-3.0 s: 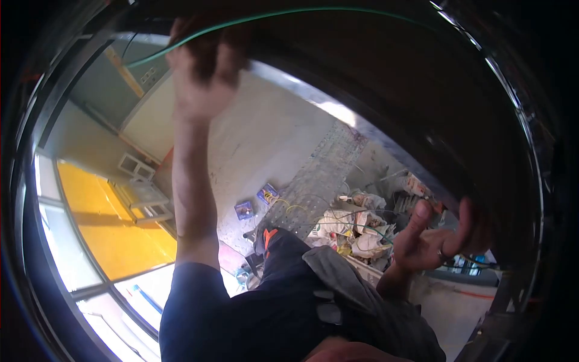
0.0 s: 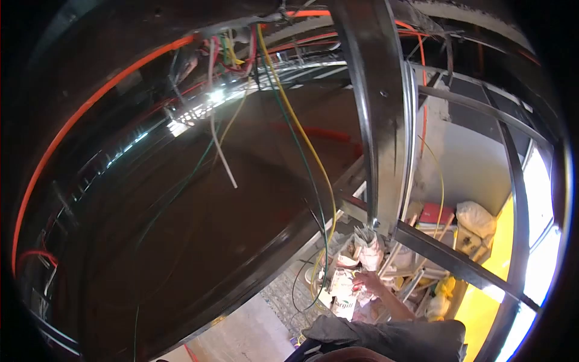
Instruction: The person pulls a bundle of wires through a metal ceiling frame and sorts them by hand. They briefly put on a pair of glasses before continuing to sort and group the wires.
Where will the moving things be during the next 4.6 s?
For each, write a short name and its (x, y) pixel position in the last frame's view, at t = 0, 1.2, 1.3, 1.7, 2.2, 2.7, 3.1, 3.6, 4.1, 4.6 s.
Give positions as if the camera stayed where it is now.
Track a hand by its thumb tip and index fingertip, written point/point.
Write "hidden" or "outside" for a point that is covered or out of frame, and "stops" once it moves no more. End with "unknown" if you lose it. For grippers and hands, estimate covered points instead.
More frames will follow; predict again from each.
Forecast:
bundle of colored electrical wires: (276, 113) (272, 118) (274, 115) (272, 120) (268, 130) (261, 128) (262, 126) (257, 129) (257, 127) (245, 141)
left hand: outside/(134, 350) (229, 115)/(218, 114) (228, 116)/(221, 114) (223, 120)/(218, 120) (210, 125)/(211, 125) (204, 132)/(206, 130) (203, 131)/(205, 128) (197, 131)/(198, 127) (200, 136)/(202, 132) (236, 278)/(240, 227)
right hand: (356, 279)/(353, 281) (322, 275)/(311, 272) (323, 274)/(315, 266) (310, 286)/(323, 266) (310, 356)/(323, 343) unknown

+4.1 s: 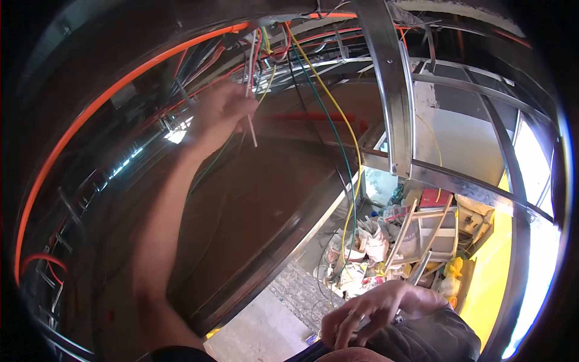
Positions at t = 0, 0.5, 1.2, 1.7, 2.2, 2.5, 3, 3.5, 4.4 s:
bundle of colored electrical wires: (294, 98) (307, 91) stops
black-framed eyeglasses: hidden (411, 198) (376, 215) (369, 188) (369, 172) (385, 172) (436, 201) (439, 241) hidden
left hand: (252, 102)/(251, 100) (325, 171)/(324, 132) (294, 119)/(294, 115) (288, 124)/(283, 130) (295, 125)/(306, 114) (283, 140)/(294, 128) outside outside outside
right hand: (365, 346)/(336, 351) (456, 197)/(459, 153) (390, 184)/(374, 143) (361, 200)/(372, 167) (408, 189)/(416, 174) (434, 182)/(453, 170) (502, 251)/(505, 230) (510, 250)/(507, 229) (511, 243)/(497, 230)

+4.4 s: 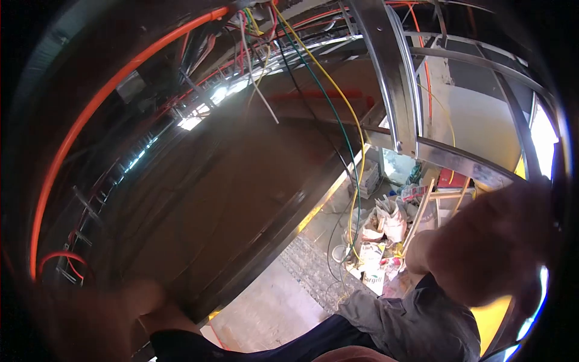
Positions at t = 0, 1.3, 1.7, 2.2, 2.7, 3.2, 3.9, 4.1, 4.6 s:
bundle of colored electrical wires: (294, 83) (276, 77) (277, 79) (276, 78) (276, 84) (277, 80) (266, 77) stops
left hand: (109, 358)/(106, 345) (246, 72)/(256, 71) (245, 70)/(256, 69) (243, 70)/(254, 71) (248, 71)/(252, 72) (248, 67)/(254, 70) (240, 69)/(250, 66) stops
right hand: (517, 264)/(502, 244) (251, 111)/(243, 94) (310, 103)/(302, 85) (325, 94)/(316, 81) (320, 99)/(318, 93) (310, 104)/(304, 92) (271, 72)/(267, 73) (264, 68)/(253, 70) (271, 68)/(265, 68)

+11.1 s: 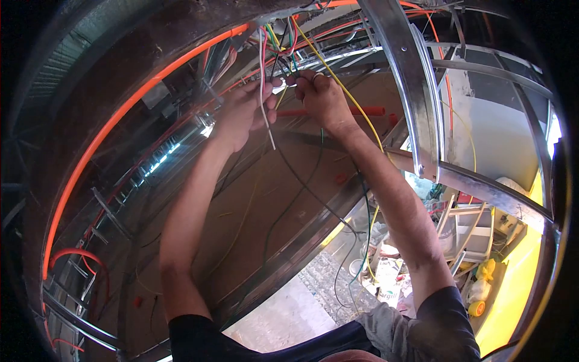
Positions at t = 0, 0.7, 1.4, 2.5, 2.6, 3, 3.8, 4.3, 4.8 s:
left hand: (268, 87)/(281, 88) (270, 86)/(280, 85) (259, 87)/(269, 87) (258, 71)/(266, 80) (259, 71)/(267, 81) (262, 72)/(268, 84) stops
right hand: (300, 79)/(296, 80) (301, 80)/(295, 82) (300, 89)/(298, 69) (314, 106)/(313, 89) (317, 119)/(321, 90) (250, 121)/(266, 112) (333, 86)/(326, 77) (339, 64)/(333, 60) (327, 60)/(327, 53)

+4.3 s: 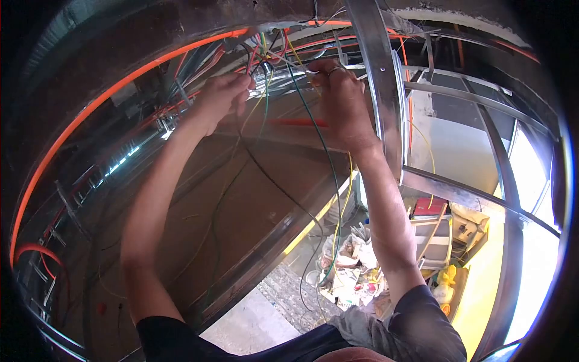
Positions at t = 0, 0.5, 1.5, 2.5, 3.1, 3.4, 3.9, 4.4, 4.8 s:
bundle of colored electrical wires: (276, 95) (276, 96) (276, 97) (277, 100) (275, 99) (275, 100) (275, 103) (274, 109) (273, 110)
right hand: (323, 76)/(318, 72) (313, 71)/(313, 65) (314, 65)/(315, 63) (313, 78)/(313, 82) (310, 79)/(308, 77) (304, 82)/(306, 77) (304, 85)/(315, 65) (264, 137)/(269, 140) (273, 201)/(266, 183)

